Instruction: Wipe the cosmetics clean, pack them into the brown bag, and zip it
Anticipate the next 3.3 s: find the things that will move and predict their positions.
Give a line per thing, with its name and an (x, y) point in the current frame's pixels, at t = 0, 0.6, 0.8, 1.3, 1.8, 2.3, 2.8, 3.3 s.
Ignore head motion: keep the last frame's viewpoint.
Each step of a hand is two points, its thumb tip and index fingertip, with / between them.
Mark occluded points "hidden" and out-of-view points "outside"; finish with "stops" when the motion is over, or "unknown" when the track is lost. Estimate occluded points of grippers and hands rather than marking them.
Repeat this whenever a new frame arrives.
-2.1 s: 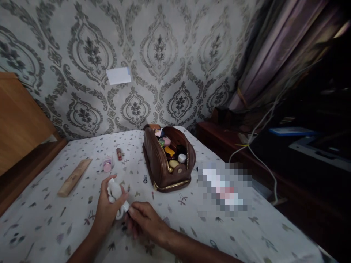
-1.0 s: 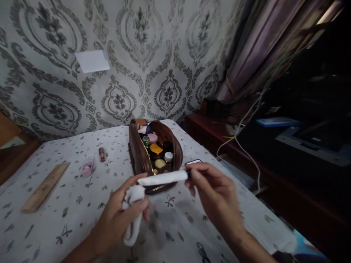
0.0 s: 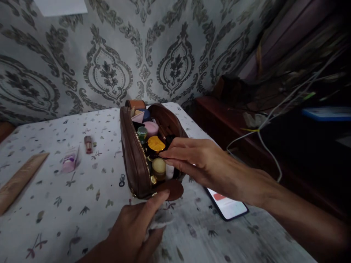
white cleaning wipe: (156, 221) (156, 220) (155, 221) (134, 233) (76, 203) (68, 219) (57, 240) hidden
pink and white cream tube: (70, 161) (70, 161) (70, 161) (70, 161) (70, 161) (76, 177) (85, 203) (94, 254)
left hand: (157, 225)/(166, 191) (158, 225)/(163, 187) (157, 223)/(161, 187) (137, 235)/(145, 204) (76, 204)/(87, 188) (71, 162)/(65, 156) (66, 230)/(71, 213) (93, 230)/(98, 210)
right hand: (168, 159)/(162, 169) (172, 167)/(164, 163) (169, 165)/(167, 169) (178, 177)/(174, 180) (88, 254)/(92, 256) (67, 251)/(80, 238) (79, 234)/(81, 216) (69, 252)/(77, 235)

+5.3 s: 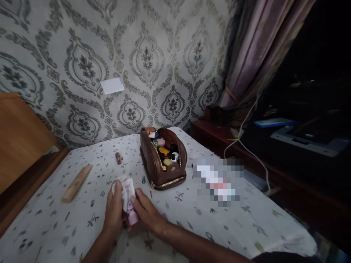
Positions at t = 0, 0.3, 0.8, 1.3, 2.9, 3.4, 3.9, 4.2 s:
white cleaning wipe: (117, 188) (124, 192) (124, 200) (128, 206) (136, 200) (136, 199) (137, 200) (134, 196)
pink and white cream tube: (129, 202) (131, 199) (135, 192) (137, 188) (170, 130) (169, 137) (168, 143) (168, 142)
left hand: (120, 181)/(123, 185) (121, 183)/(123, 181) (118, 184)/(124, 185) (128, 193)/(133, 204) (137, 189)/(134, 190) (135, 195)/(131, 192) (137, 192)/(133, 190) (137, 185)/(137, 191)

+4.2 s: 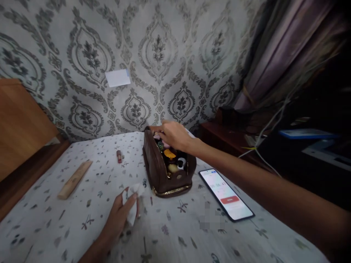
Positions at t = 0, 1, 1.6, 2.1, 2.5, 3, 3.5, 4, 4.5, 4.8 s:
white cleaning wipe: (132, 202) (115, 157) (129, 187) (124, 195) (135, 197) (132, 196) (131, 200) (128, 190) (119, 196) (118, 198)
small red lip gloss bottle: (119, 156) (119, 166) (134, 199) (133, 201) (141, 186) (140, 189) (138, 197) (135, 203) (134, 203) (128, 211)
left hand: (136, 192)/(136, 196) (122, 159)/(122, 159) (135, 185)/(132, 186) (125, 182)/(127, 185) (140, 191)/(142, 185) (138, 192)/(141, 186) (132, 190)/(136, 193) (131, 190)/(133, 186) (121, 188)/(125, 190) (124, 193)/(127, 192)
right hand: (159, 133)/(160, 136) (133, 201)/(129, 200) (132, 211)/(135, 207) (132, 212)/(129, 206) (135, 197)/(137, 194) (140, 193)/(137, 196) (139, 191)/(140, 199) (134, 197)/(131, 202) (135, 198)/(138, 198) (128, 205)/(128, 204)

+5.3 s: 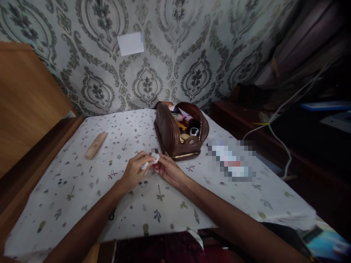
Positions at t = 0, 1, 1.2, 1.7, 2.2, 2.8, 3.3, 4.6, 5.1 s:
white cleaning wipe: (150, 161) (138, 158) (139, 159) (151, 165) (138, 159) (151, 165) (137, 157) (139, 159) (146, 165)
small red lip gloss bottle: (154, 164) (148, 165) (148, 165) (151, 157) (149, 163) (151, 157) (148, 163) (151, 162) (154, 161)
left hand: (152, 162)/(157, 161) (142, 156)/(147, 154) (143, 157)/(147, 154) (152, 167)/(159, 165) (143, 156)/(146, 154) (152, 167)/(158, 165) (142, 155)/(144, 153) (144, 157)/(148, 156) (149, 165)/(155, 163)
right hand: (155, 156)/(155, 158) (150, 164)/(147, 159) (150, 164)/(147, 159) (154, 160)/(152, 153) (151, 164)/(146, 157) (154, 159)/(152, 152) (150, 164)/(146, 158) (153, 160)/(149, 158) (153, 158)/(150, 158)

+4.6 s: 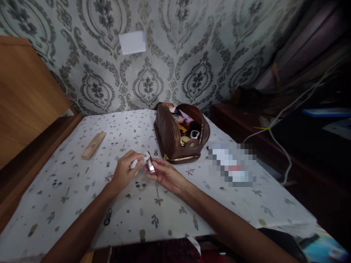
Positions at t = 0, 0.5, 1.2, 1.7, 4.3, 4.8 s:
white cleaning wipe: (137, 161) (145, 168) (143, 170) (136, 158) hidden hidden
small red lip gloss bottle: (150, 164) (153, 164) (153, 162) (150, 168) hidden (193, 126)
left hand: (143, 159)/(147, 158) (148, 167)/(154, 166) (150, 169)/(156, 166) (139, 156)/(139, 154) unknown
right hand: (152, 163)/(148, 161) (152, 160)/(149, 160) (154, 159)/(151, 156) (152, 163)/(146, 163) (187, 125)/(188, 126) (191, 118)/(194, 126)

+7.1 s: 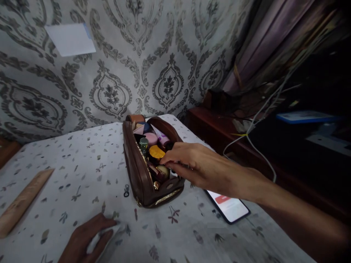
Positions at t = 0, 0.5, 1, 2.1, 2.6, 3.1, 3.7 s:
white cleaning wipe: (103, 237) (101, 236) (106, 238) (110, 236) stops
small red lip gloss bottle: (155, 172) (153, 167) (152, 167) hidden hidden (155, 182) (155, 182)
right hand: (169, 164)/(162, 169) (159, 165)/(161, 175) (155, 179)/(152, 172) (155, 176)/(150, 174) (153, 165)/(158, 175) (168, 134)/(173, 148) (177, 110)/(180, 123)

